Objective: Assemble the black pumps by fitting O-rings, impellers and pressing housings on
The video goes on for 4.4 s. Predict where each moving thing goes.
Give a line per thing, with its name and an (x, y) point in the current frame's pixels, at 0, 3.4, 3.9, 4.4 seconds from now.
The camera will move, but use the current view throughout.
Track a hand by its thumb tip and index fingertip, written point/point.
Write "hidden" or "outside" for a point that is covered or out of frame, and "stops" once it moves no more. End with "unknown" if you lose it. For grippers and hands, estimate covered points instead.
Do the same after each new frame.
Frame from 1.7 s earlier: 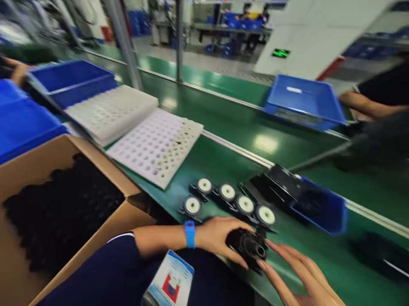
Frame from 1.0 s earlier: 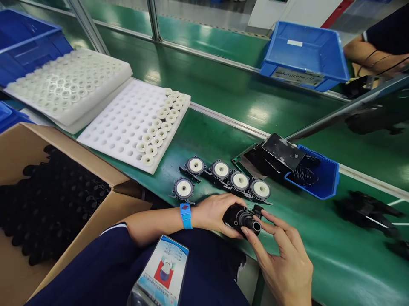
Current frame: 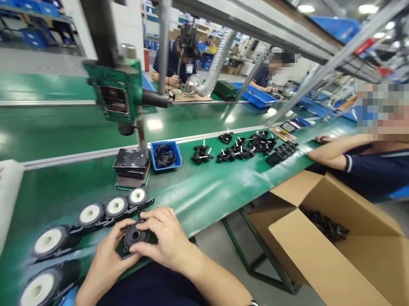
black pump assembly: (136, 237) (127, 147) (128, 147) (129, 152)
steel press lever with red knob: (164, 43) hidden hidden (169, 24)
left hand: (137, 245)/(132, 221) (138, 154)/(126, 136) (138, 155)/(126, 136) (139, 162)/(127, 142)

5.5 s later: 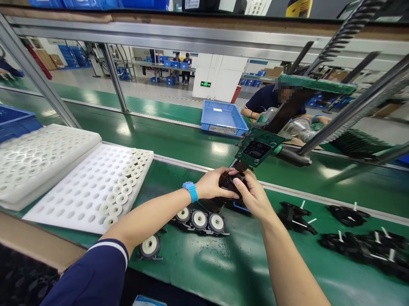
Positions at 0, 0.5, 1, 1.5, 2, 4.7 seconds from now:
black pump assembly: (233, 182) (232, 179) (232, 180) (232, 180) (252, 206) (230, 178)
left hand: (240, 198)/(235, 173) (236, 194)/(234, 174) (237, 192)/(234, 173) (238, 193)/(235, 171) (256, 226)/(249, 185) (238, 186)/(232, 161)
right hand: (234, 179)/(231, 173) (229, 184)/(231, 172) (230, 181)/(231, 169) (230, 180)/(230, 168) (260, 204)/(251, 191) unknown

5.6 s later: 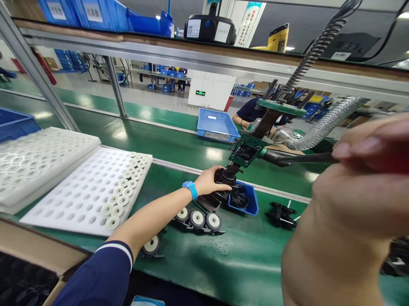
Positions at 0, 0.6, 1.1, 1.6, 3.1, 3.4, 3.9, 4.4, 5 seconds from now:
black pump assembly: (224, 178) (225, 178) (224, 177) (227, 184) (227, 271) (226, 273) (224, 270) (222, 266) (220, 269)
left hand: (233, 189)/(225, 170) (232, 189)/(224, 169) (233, 188)/(224, 169) (236, 198)/(227, 176) (220, 278)/(219, 255) (219, 277)/(219, 254) (220, 279)/(220, 254) (224, 283)/(220, 249) (217, 295)/(212, 239)

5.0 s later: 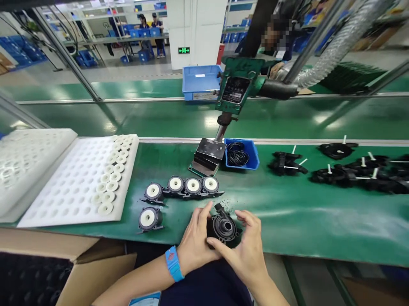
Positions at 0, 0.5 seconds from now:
black pump assembly: (223, 228) (239, 212)
left hand: (224, 249)/(212, 203) (221, 233)/(215, 197)
right hand: (214, 232)/(237, 208) (231, 230)/(254, 198)

